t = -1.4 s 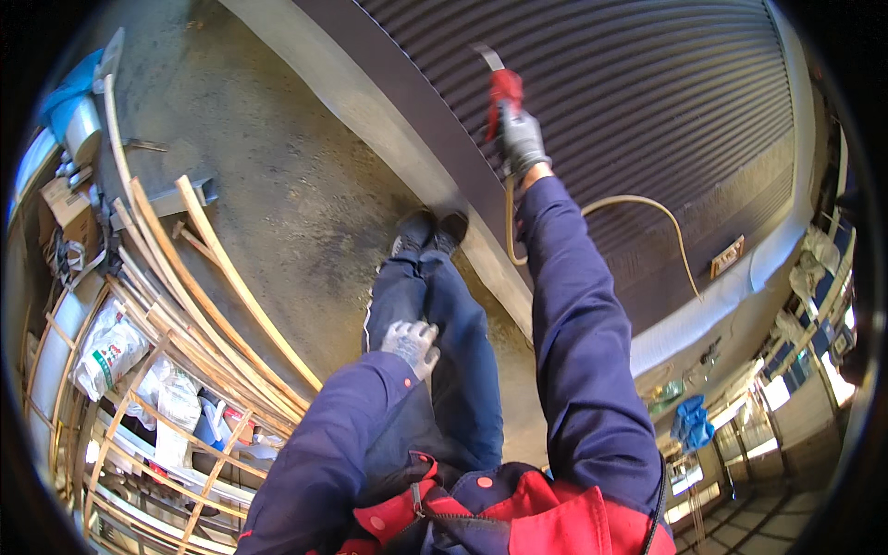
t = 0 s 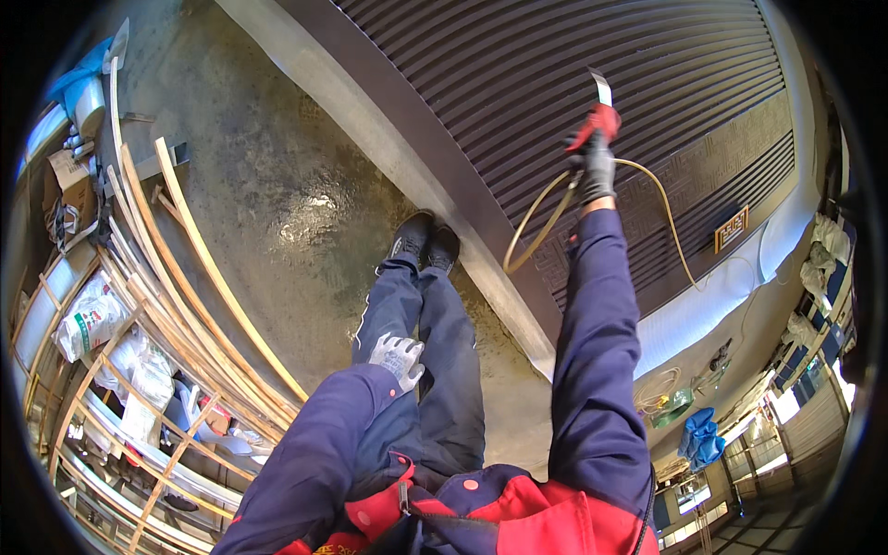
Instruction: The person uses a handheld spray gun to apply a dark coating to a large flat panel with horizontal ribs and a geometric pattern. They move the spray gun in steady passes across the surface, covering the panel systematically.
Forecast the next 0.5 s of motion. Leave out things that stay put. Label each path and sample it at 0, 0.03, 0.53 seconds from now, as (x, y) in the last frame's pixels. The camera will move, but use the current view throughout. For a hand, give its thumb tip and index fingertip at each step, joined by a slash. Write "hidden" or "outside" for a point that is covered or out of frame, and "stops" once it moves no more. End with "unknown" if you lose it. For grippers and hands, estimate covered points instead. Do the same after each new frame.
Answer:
red spray gun with hose: (599, 122) (612, 132) (424, 183)
right hand: (571, 128)/(548, 140) (593, 132)/(567, 140) (426, 193)/(433, 201)

